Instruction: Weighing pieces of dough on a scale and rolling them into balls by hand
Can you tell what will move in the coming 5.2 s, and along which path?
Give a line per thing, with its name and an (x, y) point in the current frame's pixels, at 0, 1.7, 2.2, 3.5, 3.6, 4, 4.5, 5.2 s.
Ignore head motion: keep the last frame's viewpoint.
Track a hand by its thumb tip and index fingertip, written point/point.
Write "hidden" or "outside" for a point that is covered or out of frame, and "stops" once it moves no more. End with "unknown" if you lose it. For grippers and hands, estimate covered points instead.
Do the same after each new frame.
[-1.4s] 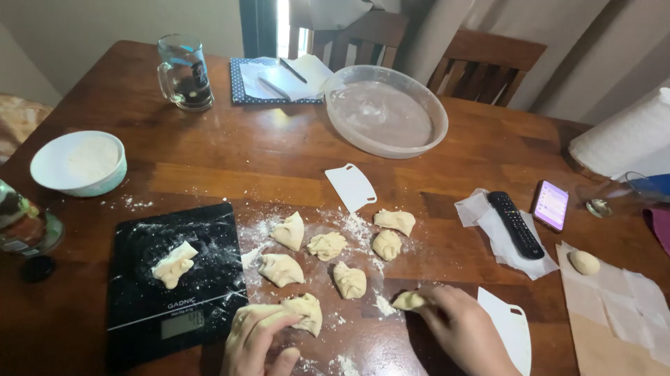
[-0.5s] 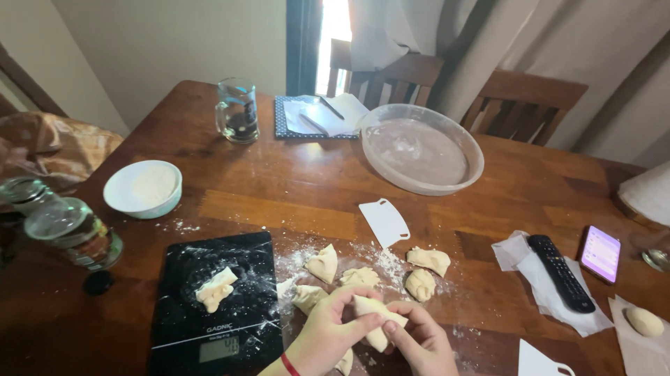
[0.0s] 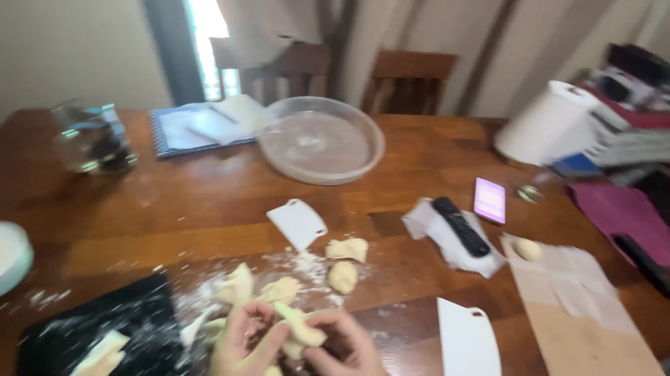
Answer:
piece of dough: (300, 328) (303, 343) (303, 323) (308, 327) (305, 325) (288, 338) (290, 346) (289, 357)
left hand: (285, 324)/(271, 314) (287, 332)/(300, 323) (297, 335)/(293, 306) (299, 340)/(282, 323) (289, 335)/(287, 308) (300, 341)/(302, 326) (301, 342)/(308, 333) (284, 326)/(303, 334)
right hand: (304, 347)/(307, 325) (316, 350)/(306, 328) (312, 344)/(311, 324) (324, 338)/(324, 313) (316, 347)/(319, 314) (300, 357)/(312, 333) (295, 364)/(307, 339) (297, 368)/(304, 342)

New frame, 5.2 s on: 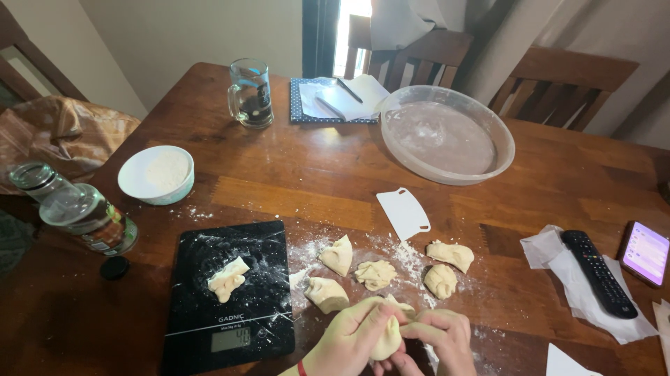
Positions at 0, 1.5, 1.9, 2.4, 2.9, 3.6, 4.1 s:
piece of dough: (386, 337) (394, 367) (464, 373) hidden hidden outside hidden
left hand: (390, 307)/(403, 322) (410, 345)/(426, 348) (375, 364)/(393, 292) (379, 357)/(387, 294) (383, 354)/(395, 302) (377, 356)/(393, 304) (379, 357)/(393, 308)

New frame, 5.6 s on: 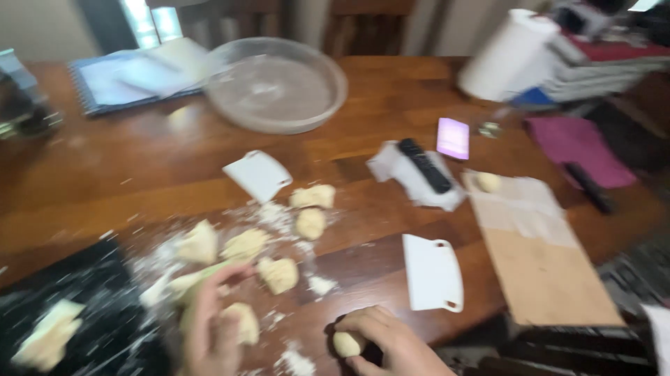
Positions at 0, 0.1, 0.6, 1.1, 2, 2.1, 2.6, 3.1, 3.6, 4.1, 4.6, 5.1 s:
piece of dough: (347, 344) (374, 328) (512, 210) (486, 213) stops
piece of dough: (278, 274) (278, 274) (278, 274) (278, 274) (275, 276) (278, 272) (277, 266) (264, 272) (266, 277) (279, 264) (265, 275) (274, 286)
left hand: (228, 312)/(239, 267) (223, 309)/(235, 266) (217, 307)/(222, 279) (224, 306)/(237, 267) (235, 291)/(231, 255) (246, 291)/(246, 270) (238, 275)/(231, 267) (246, 287)/(257, 266) (246, 281)/(255, 264) (243, 278)/(240, 258) (240, 275)/(254, 255) (234, 278)/(254, 258)
right hand: (346, 350)/(339, 327) (376, 337)/(369, 313) (508, 216)/(514, 202) (465, 218)/(481, 186) (266, 271)/(255, 266) (271, 265)/(262, 261) (262, 294)/(268, 267) (245, 311)/(261, 276) (245, 311)/(254, 276) (260, 293)/(267, 266) (253, 308)/(256, 279) (252, 305)/(248, 281)

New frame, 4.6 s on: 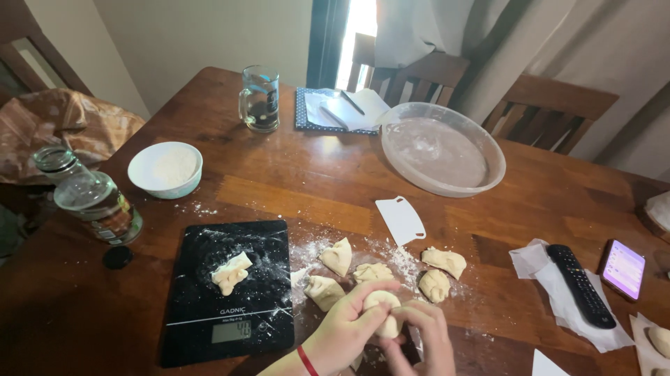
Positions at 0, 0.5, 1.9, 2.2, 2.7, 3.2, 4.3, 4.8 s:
piece of dough: (383, 312) (389, 327) (427, 305) (424, 304) (394, 309) (384, 321) (363, 298) (363, 294)
left hand: (389, 304)/(402, 293) (385, 304)/(402, 295) (385, 310)/(394, 285) (390, 311)/(401, 294) (403, 328)/(400, 294) (390, 308)/(403, 304) (351, 270)/(367, 279) (368, 287)/(369, 279)
right hand: (383, 339)/(396, 314) (391, 337)/(394, 313) (446, 311)/(445, 303) (441, 314)/(442, 301) (395, 328)/(402, 314) (383, 340)/(397, 318) (402, 251)/(404, 254) (402, 286)/(402, 288)

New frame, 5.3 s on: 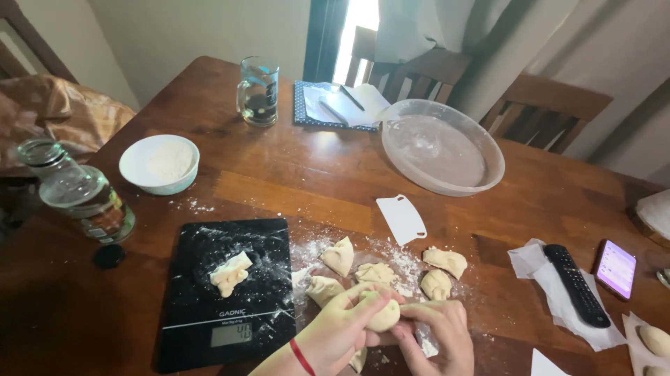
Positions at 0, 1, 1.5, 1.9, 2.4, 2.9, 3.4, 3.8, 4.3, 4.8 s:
piece of dough: (381, 312) (381, 324) (381, 328) (390, 339) (403, 370) outside outside outside outside outside
left hand: (390, 293)/(400, 301) (389, 292)/(399, 307) (391, 304)/(410, 305) (384, 337)/(391, 262) outside/(442, 347) (368, 327)/(395, 279) (370, 319)/(399, 285) (381, 321)/(406, 292) (393, 324)/(413, 305) (397, 326)/(416, 307)
right hand: (392, 331)/(402, 310) (381, 337)/(395, 307) (386, 353)/(392, 309) (397, 346)/(378, 324) (419, 362)/(395, 335) outside/(381, 351) outside outside outside outside

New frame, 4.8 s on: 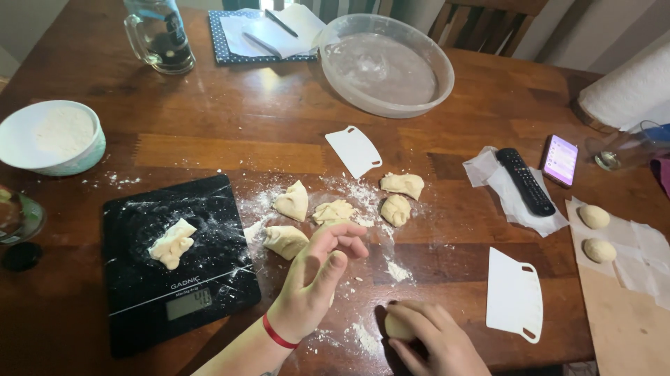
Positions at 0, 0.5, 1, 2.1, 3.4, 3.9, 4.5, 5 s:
piece of dough: (400, 326) (406, 260) (412, 293) hidden (565, 302) (660, 264) (646, 263) (646, 263)
left hand: (338, 258)/(364, 234) (337, 260)/(365, 239) (337, 258)/(365, 239) (354, 264)/(377, 248) unknown
right hand: (391, 341)/(390, 303) (402, 272)/(400, 248) (410, 309)/(400, 277) (416, 332)/(400, 315) (571, 314)/(571, 290) (657, 265)/(667, 255) (625, 238)/(643, 226) (396, 229)/(396, 203)

